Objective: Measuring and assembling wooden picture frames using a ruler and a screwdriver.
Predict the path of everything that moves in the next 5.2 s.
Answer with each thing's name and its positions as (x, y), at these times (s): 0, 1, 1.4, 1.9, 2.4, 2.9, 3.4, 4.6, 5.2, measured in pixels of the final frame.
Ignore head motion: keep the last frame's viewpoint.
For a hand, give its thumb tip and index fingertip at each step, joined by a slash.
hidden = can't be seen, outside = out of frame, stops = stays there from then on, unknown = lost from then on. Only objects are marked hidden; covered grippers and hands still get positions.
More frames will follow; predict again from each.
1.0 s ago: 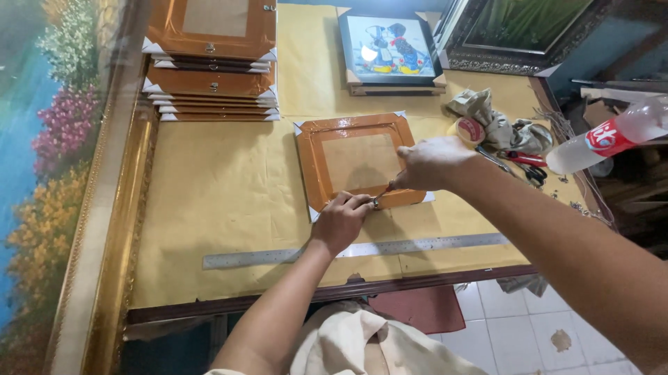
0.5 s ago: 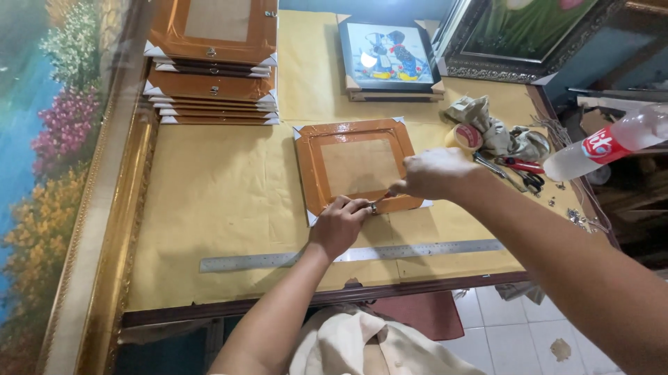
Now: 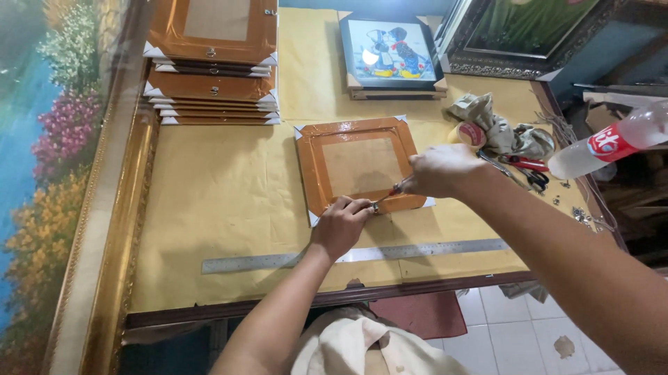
right hand: (405, 186)/(416, 178) (417, 191)/(392, 187) (408, 189)/(401, 172) (418, 191)/(390, 175) (413, 190)/(390, 172) (417, 197)/(401, 167) (406, 185)/(384, 162) (415, 192)/(393, 194) (396, 180)/(390, 181)

